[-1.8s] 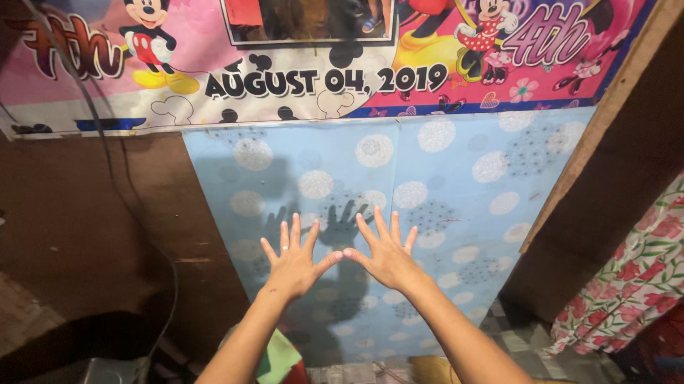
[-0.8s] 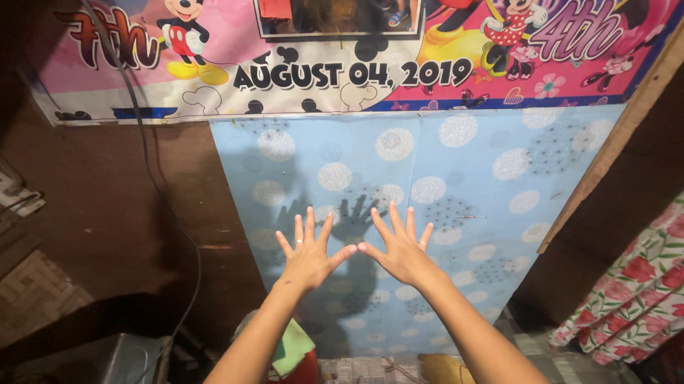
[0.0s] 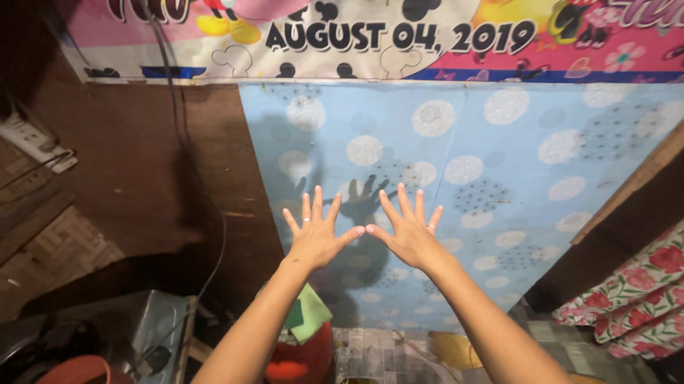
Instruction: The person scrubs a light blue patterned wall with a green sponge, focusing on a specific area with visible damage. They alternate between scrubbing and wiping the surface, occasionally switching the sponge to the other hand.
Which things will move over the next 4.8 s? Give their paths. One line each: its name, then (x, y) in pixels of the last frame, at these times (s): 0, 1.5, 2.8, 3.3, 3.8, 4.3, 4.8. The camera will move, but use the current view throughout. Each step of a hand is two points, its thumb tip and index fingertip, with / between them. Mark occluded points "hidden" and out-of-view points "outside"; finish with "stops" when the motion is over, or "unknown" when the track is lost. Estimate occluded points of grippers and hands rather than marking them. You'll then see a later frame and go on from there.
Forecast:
light green foam sponge: (310, 314) (304, 323) (413, 193) (487, 149) (475, 159) (472, 175) (470, 196)
dark green scouring pad: (294, 315) (292, 328) (436, 167) (500, 130) (574, 87) (520, 125) (511, 162)
left hand: (363, 233)/(336, 194) (296, 323)/(283, 328) (399, 182)/(403, 186) (449, 142)/(445, 139) (433, 154)/(430, 147) (431, 169)/(427, 153) (429, 186)/(424, 166)
right hand: (367, 230)/(383, 192) (327, 287)/(338, 264) (442, 178)/(439, 166) (518, 115)/(531, 90) (521, 113)/(541, 88) (491, 135)/(498, 113) (479, 144)/(486, 127)

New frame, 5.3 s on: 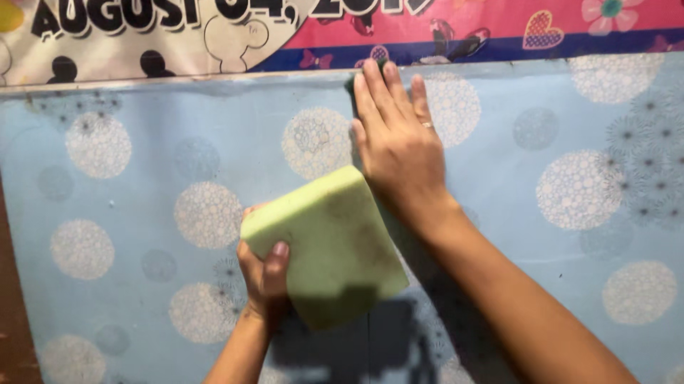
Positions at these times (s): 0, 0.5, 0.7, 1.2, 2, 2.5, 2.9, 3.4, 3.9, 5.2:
light green foam sponge: (326, 247) (344, 270) (342, 271) (339, 294) (349, 293) (366, 292) (338, 301) (334, 304) (331, 315) (367, 383)
dark green scouring pad: (363, 85) (366, 81) (422, 70) (378, 106) (487, 84) (477, 85) (389, 172) (382, 202) (372, 211) (433, 209)
left hand: (281, 247)/(285, 214) (304, 250)/(298, 200) (297, 249)/(298, 205) (302, 256)/(309, 220) (313, 257)/(322, 231) (331, 252)/(338, 208) (290, 261)/(312, 203) (283, 267)/(312, 211) (283, 276)/(309, 213) (352, 346)/(356, 335)
right hand: (352, 130)/(359, 87) (357, 121)/(363, 75) (396, 115)/(401, 69) (371, 152)/(363, 111) (476, 130)/(485, 82) (467, 132)/(472, 83) (407, 203)/(381, 166) (393, 238)/(361, 207) (383, 237)/(353, 213) (450, 233)/(435, 215)

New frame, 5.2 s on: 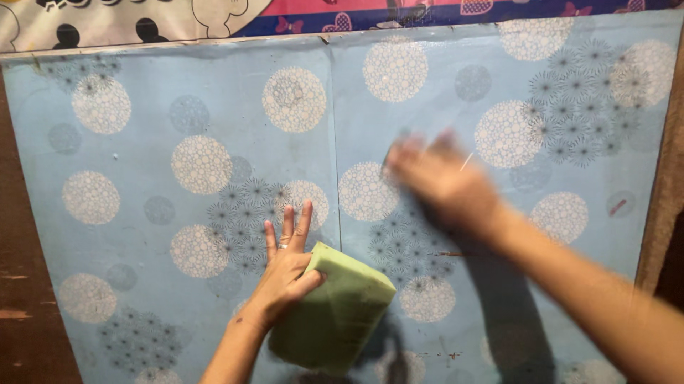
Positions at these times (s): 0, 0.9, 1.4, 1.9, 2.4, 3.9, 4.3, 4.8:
light green foam sponge: (331, 310) (369, 309) (447, 261) (479, 259) (480, 261) (473, 270) (473, 272) (471, 279)
dark green scouring pad: (398, 155) (443, 153) (631, 151) (653, 140) (659, 24) (647, 242) (653, 149) (635, 207)
left hand: (320, 278)/(326, 272) (360, 279)/(368, 271) (437, 235)/(440, 228) (472, 229)/(471, 228) (473, 230)/(473, 230) (466, 237)/(465, 239) (466, 238)/(467, 241) (463, 244)/(464, 247)
right hand: (412, 177)/(399, 160) (466, 194)/(423, 161) (604, 181)/(630, 136) (595, 165)/(647, 129) (599, 58)/(647, 10) (591, 269)/(649, 235) (593, 184)/(649, 142) (585, 241)/(637, 201)

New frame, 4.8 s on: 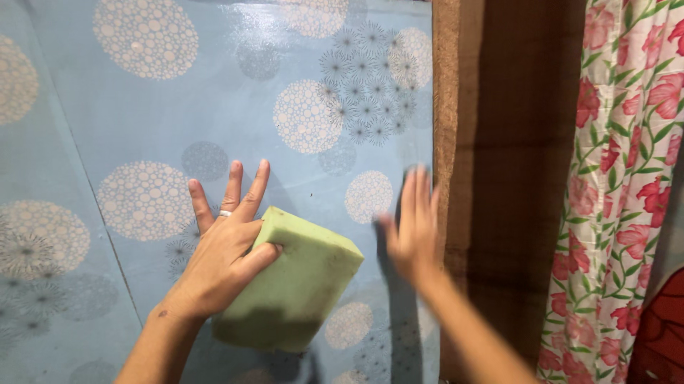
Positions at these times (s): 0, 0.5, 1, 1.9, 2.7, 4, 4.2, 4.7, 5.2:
light green foam sponge: (291, 282) (265, 329) (248, 370) (174, 372) (221, 256) (126, 3) (100, 123) outside (362, 1)
dark green scouring pad: (415, 177) (390, 208) (348, 225) (194, 210) (108, 229) (55, 290) (26, 295) (34, 298) (47, 297)
left hand: (275, 246)/(281, 246) (245, 294)/(266, 273) (215, 340)/(247, 310) (97, 333)/(175, 259) (141, 246)/(160, 226) (9, 295)/(62, 266) outside/(38, 267) outside/(49, 271) (3, 295)/(61, 274)
right hand: (385, 214)/(416, 171) (370, 248)/(386, 200) (346, 262)/(346, 225) (212, 247)/(182, 220) (241, 236)/(247, 193) (138, 50)/outside (112, 167)/(62, 146) (39, 37)/outside (375, 40)/(366, 10)

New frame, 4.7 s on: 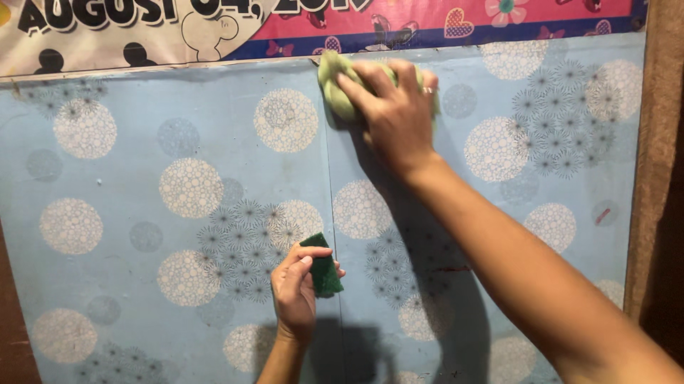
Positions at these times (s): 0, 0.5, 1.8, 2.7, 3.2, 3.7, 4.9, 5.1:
light green foam sponge: (369, 87) (575, 55) (659, 105) outside (615, 160) (603, 328) (496, 258) (654, 239)
dark green scouring pad: (321, 266) (327, 266) (344, 270) (389, 286) (428, 284) (450, 295) (394, 289) (390, 289)
left hand: (305, 260)/(327, 251) (311, 260)/(333, 254) (328, 259)/(346, 254) (375, 275)/(393, 273) (413, 273)/(433, 274) (436, 284)/(455, 286) (372, 281)/(398, 279) (369, 282)/(393, 279)
right hand: (356, 113)/(344, 87) (586, 87)/(579, 63) (638, 143)/(669, 105) outside (619, 183)/(594, 152) (631, 364)/(588, 317) (523, 272)/(518, 223) (664, 264)/(676, 215)

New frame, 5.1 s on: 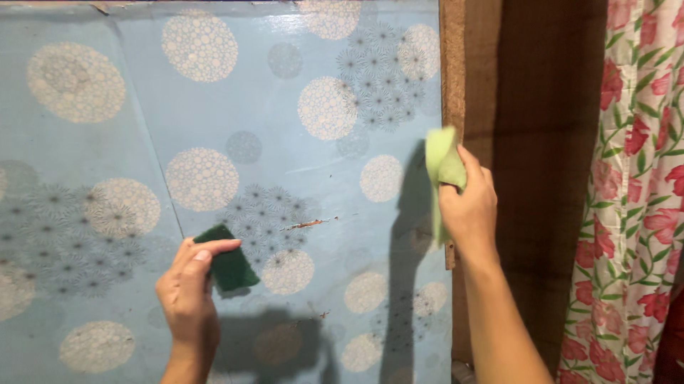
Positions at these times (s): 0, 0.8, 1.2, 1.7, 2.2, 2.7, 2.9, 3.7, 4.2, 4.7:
light green foam sponge: (444, 173) (413, 99) (220, 201) (332, 85) (359, 73) (211, 60) (172, 172) (243, 38) (276, 155) (295, 199)
dark green scouring pad: (227, 258) (225, 271) (161, 283) (146, 289) (125, 288) (114, 288) (111, 290) (83, 303) (96, 311) (152, 308)
left hand: (199, 256)/(230, 247) (201, 267)/(230, 259) (129, 284)/(164, 269) (112, 290)/(151, 276) (88, 289)/(130, 274) (74, 292)/(118, 274) (69, 293)/(118, 275) (37, 309)/(91, 289) (53, 318)/(107, 298) (113, 312)/(160, 292)
right hand: (448, 191)/(456, 152) (407, 131)/(430, 89) (236, 227)/(222, 184) (346, 114)/(348, 71) (375, 78)/(358, 33) (238, 87)/(221, 46) (198, 156)/(167, 141) (257, 56)/(262, 38) (270, 155)/(264, 141) (318, 207)/(301, 183)

